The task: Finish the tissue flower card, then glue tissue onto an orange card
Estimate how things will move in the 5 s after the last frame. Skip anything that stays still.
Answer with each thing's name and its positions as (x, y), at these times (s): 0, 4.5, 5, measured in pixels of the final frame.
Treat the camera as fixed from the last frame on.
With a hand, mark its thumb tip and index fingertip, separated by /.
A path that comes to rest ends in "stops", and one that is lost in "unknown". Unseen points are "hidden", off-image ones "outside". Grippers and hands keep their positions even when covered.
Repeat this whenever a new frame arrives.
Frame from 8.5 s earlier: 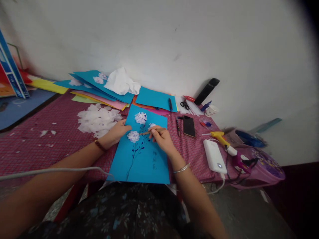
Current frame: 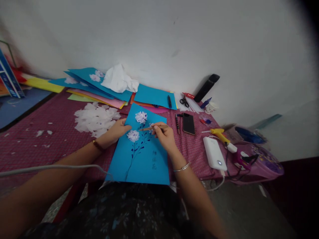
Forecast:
orange pen: (151, 128) (147, 134) (149, 133)
right hand: (154, 125)/(151, 128) (149, 130)/(147, 133) (151, 127)/(149, 131)

